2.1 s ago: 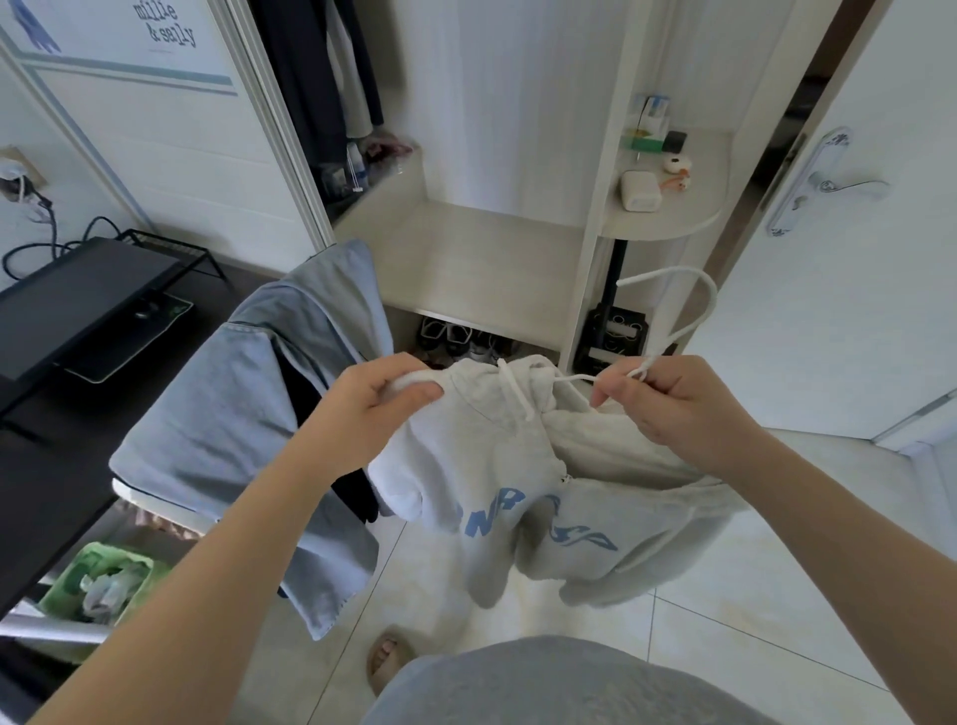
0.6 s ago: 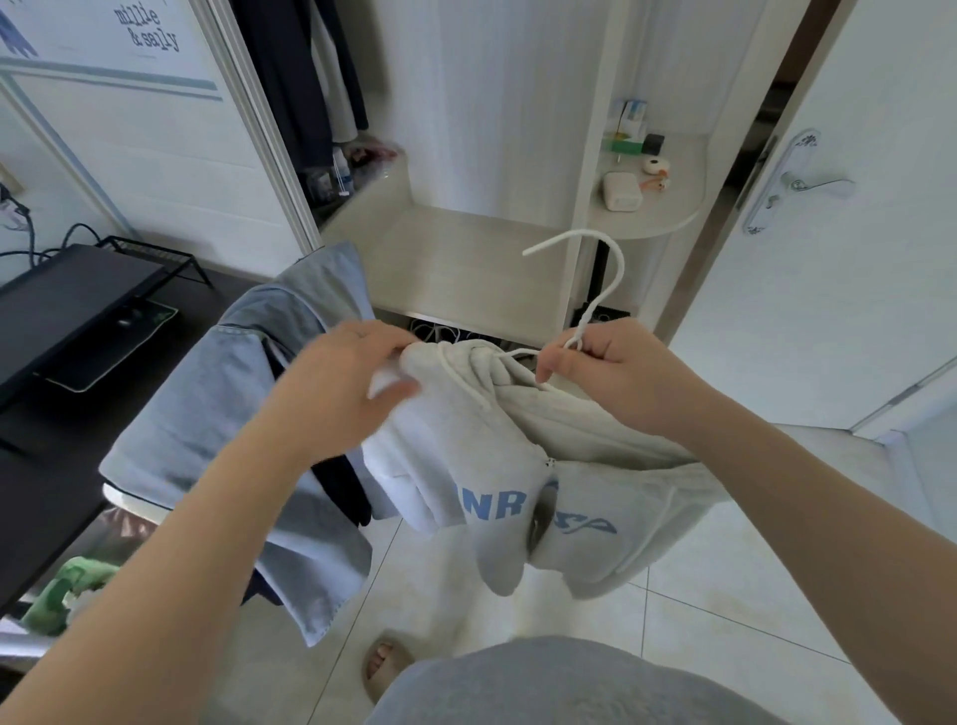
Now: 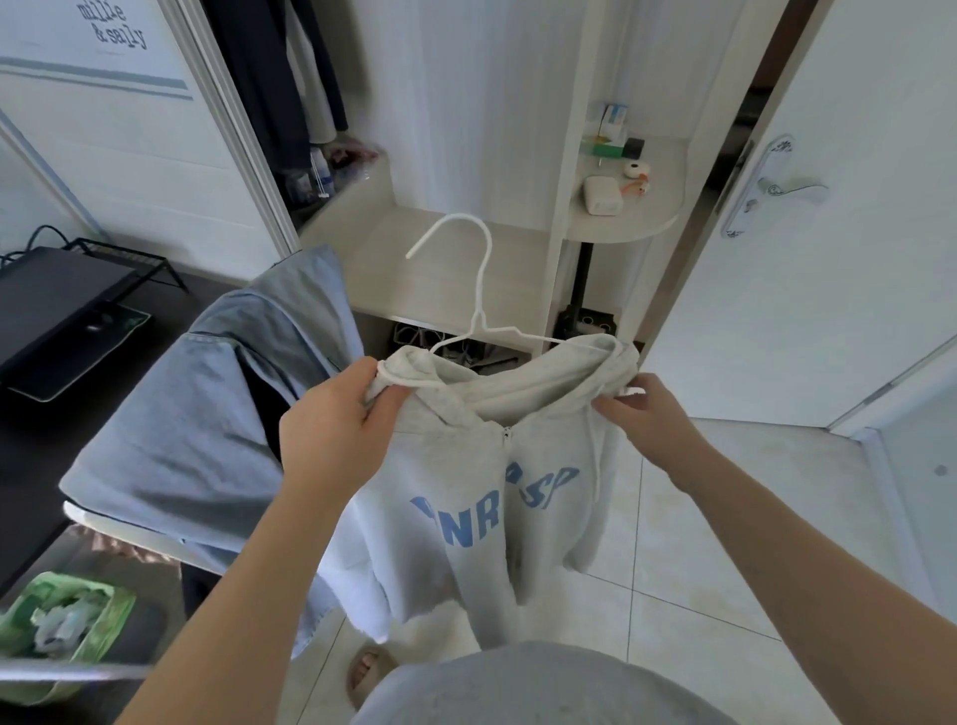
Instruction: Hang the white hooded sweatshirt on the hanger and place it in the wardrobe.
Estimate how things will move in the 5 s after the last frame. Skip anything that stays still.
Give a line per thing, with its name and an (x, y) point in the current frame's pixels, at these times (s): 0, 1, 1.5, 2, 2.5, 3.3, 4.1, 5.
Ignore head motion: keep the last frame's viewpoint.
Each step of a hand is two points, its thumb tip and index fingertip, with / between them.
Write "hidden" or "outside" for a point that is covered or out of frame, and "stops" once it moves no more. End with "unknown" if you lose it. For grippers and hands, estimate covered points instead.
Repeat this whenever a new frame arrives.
white hooded sweatshirt with blue letters: (490, 478) (469, 455) (502, 429) (468, 430) (468, 425) (465, 437) (489, 448) (486, 407)
white clothes hanger: (478, 321) (448, 326) (482, 300) (416, 279) (395, 280) (469, 291) (498, 293) (489, 237)
left hand: (401, 375)/(366, 409) (403, 375)/(386, 408) (425, 351)/(388, 395) (357, 342)/(325, 388) (336, 344)/(319, 383) (371, 328)/(373, 330) (407, 330)/(410, 332) (425, 266)/(397, 286)
right hand: (591, 396)/(616, 387) (509, 337)/(497, 345) (557, 291)/(524, 290) (604, 360)/(597, 358) (576, 365)/(590, 353) (525, 332)/(514, 334) (534, 314)/(547, 348) (574, 303)/(551, 318)

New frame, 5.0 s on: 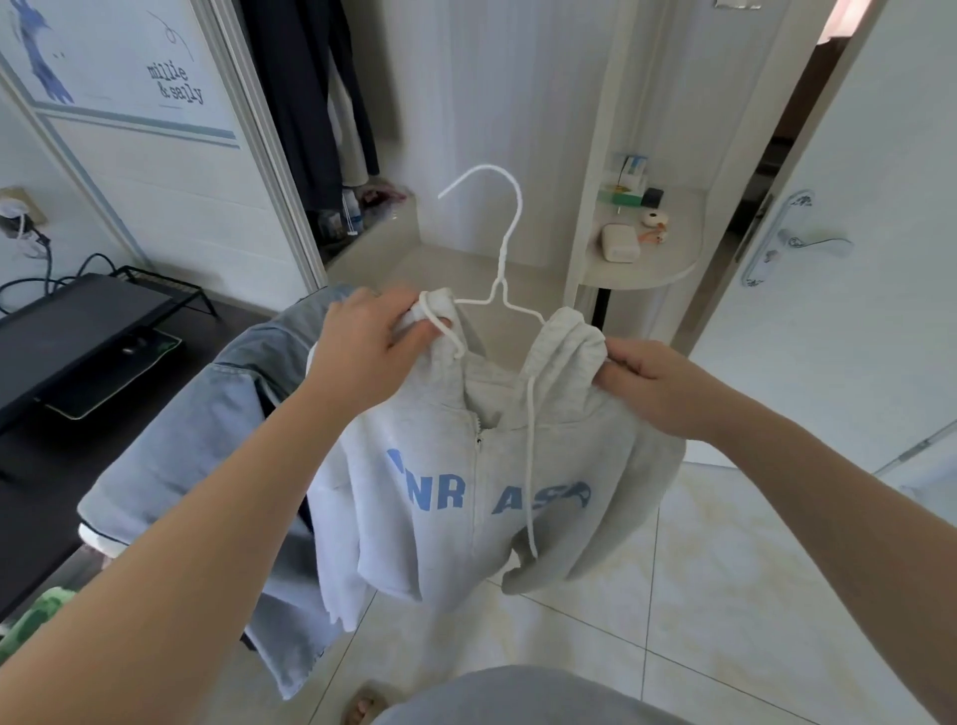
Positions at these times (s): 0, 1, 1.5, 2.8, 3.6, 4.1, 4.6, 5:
white hooded sweatshirt with blue letters: (490, 456) (476, 276) (385, 51) outside outside outside outside outside
white clothes hanger: (499, 290) (429, 37) outside outside outside outside outside outside
left hand: (437, 316)/(410, 332) (478, 257)/(465, 256) (396, 22)/(391, 8) outside outside outside outside outside
right hand: (582, 356)/(559, 369) (473, 110)/(479, 140) outside outside outside outside outside outside

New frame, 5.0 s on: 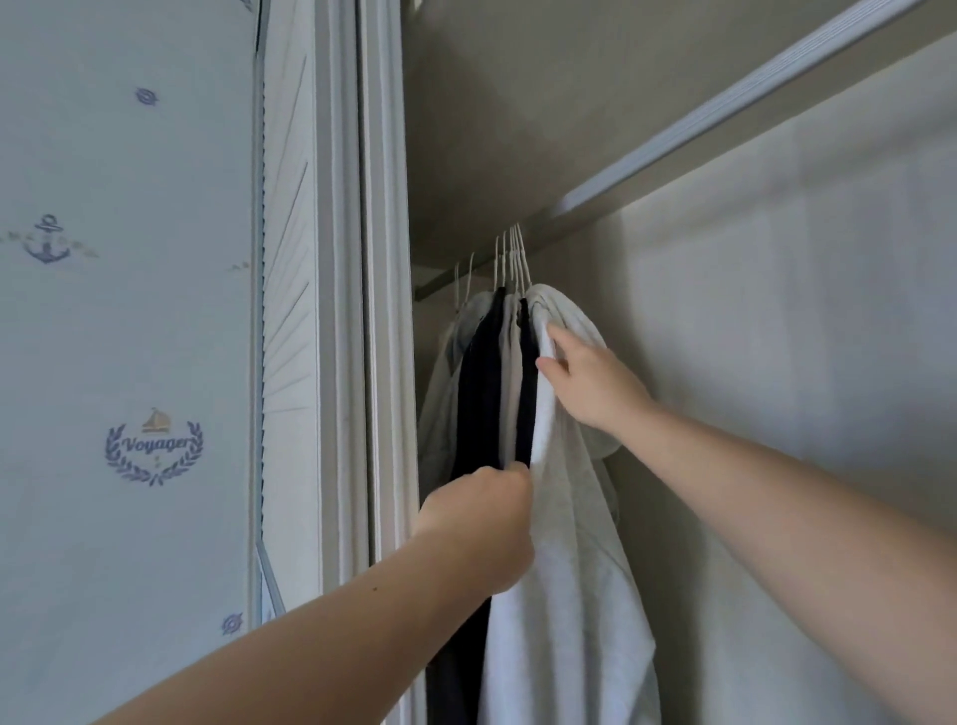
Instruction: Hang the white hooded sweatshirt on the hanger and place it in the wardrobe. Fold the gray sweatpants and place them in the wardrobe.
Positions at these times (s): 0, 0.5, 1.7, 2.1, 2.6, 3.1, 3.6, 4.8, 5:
white hooded sweatshirt with blue letters: (571, 516) outside hidden hidden hidden hidden hidden hidden hidden
white clothes hanger: (529, 284) (462, 268) hidden hidden hidden hidden hidden hidden hidden
left hand: (491, 516)/(506, 507) (252, 713)/(285, 605) unknown
right hand: (542, 355)/(548, 329) (426, 449)/(457, 347) unknown

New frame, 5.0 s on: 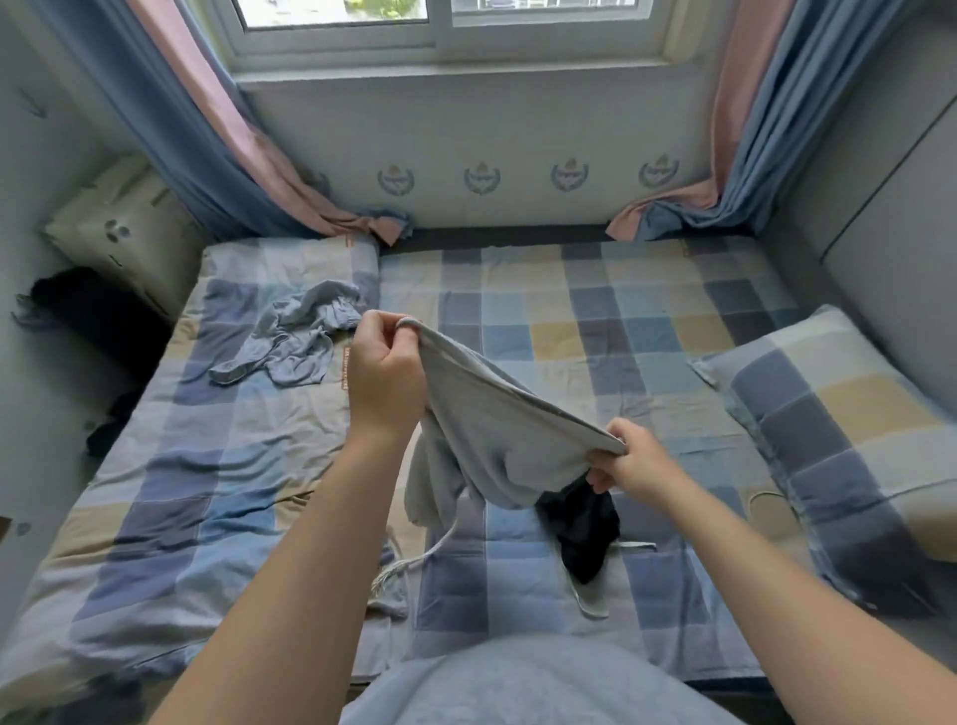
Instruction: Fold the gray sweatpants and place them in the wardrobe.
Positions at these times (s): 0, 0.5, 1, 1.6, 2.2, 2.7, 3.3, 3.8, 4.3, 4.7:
gray drawstring sweat shorts: (486, 433) (521, 462) (564, 448) (481, 513) (527, 477) (581, 556) (498, 517) (497, 544) (499, 549) (484, 520)
left hand: (403, 326)/(415, 331) (457, 384)/(461, 369) (544, 508)/(542, 517) (479, 394)/(491, 404) (460, 410)/(434, 403) (527, 470)/(533, 471) (355, 493)/(373, 494) (313, 540)/(315, 534) (328, 562)/(338, 541) (345, 509)/(350, 489)
right hand: (592, 462)/(602, 459) (557, 347)/(548, 371) (609, 272)/(590, 283) (495, 562)/(508, 493) (570, 435)/(579, 448) (536, 437)/(556, 440) (646, 472)/(633, 474) (682, 479)/(662, 464) (662, 505)/(645, 490) (624, 480)/(615, 447)

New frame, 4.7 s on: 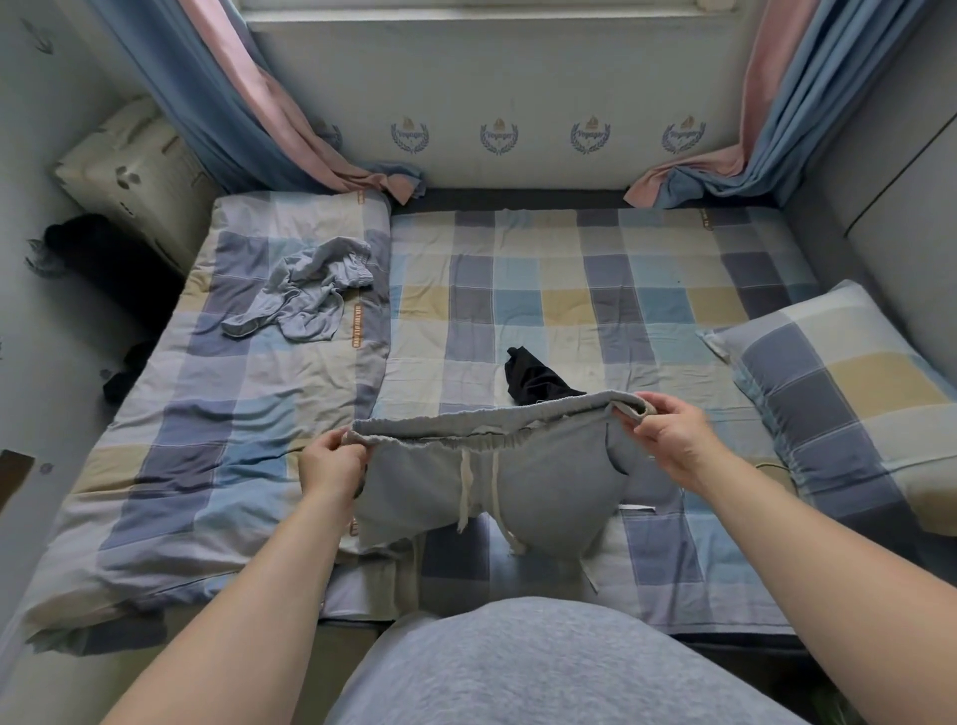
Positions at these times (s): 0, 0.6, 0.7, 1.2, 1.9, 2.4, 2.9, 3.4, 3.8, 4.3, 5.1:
gray drawstring sweat shorts: (493, 471) (499, 306) (506, 273) (539, 10) (541, 68) (486, 179) (433, 201) (420, 423) (406, 523) (421, 500) (431, 497)
left hand: (361, 453)/(366, 434) (303, 202)/(325, 226) (299, 144)/(328, 170) outside outside (402, 4)/outside (354, 131)/(365, 103) (362, 448)/(366, 437) (334, 634)/(335, 628) (382, 515)/(383, 513) (411, 478)/(381, 474)
right hand: (633, 437)/(627, 405) (704, 148)/(717, 169) (724, 58)/(742, 82) outside outside (551, 10)/outside (487, 116)/(486, 88) (470, 447)/(461, 447) (442, 634)/(427, 634) (463, 501)/(467, 511) (459, 490)/(481, 500)

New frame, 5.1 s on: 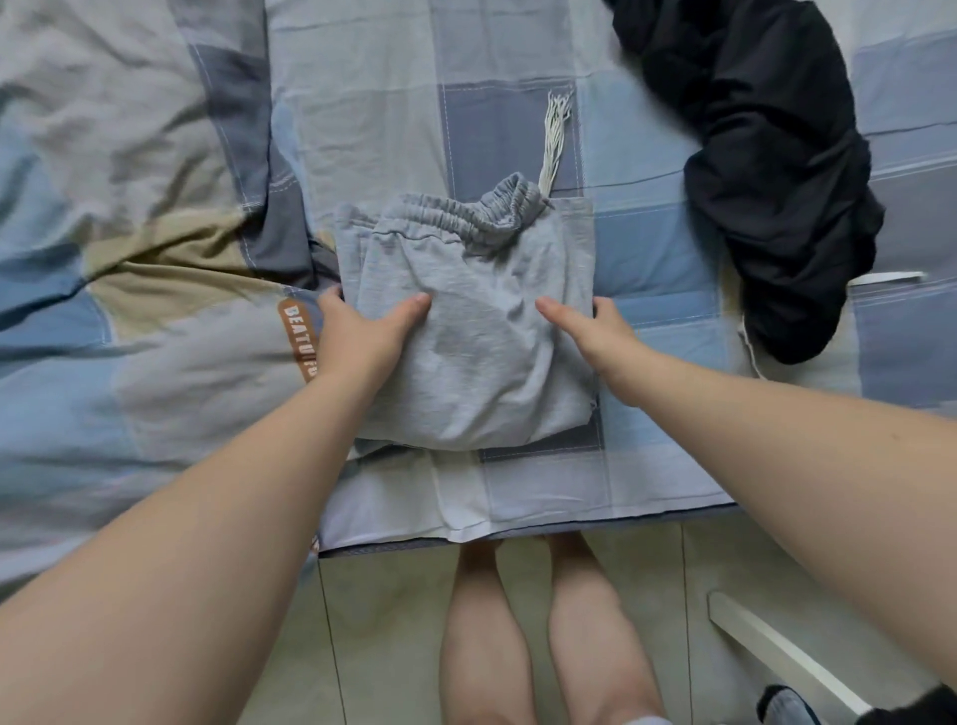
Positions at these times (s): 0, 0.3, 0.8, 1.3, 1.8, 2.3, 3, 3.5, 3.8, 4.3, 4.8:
gray drawstring sweat shorts: (471, 321) (484, 359) (595, 719) hidden hidden hidden hidden outside outside outside outside
left hand: (423, 293)/(348, 287) (444, 349)/(412, 346) (493, 630)/(457, 576) unknown
right hand: (534, 301)/(567, 305) (524, 355)/(522, 373) (703, 640)/(663, 650) unknown

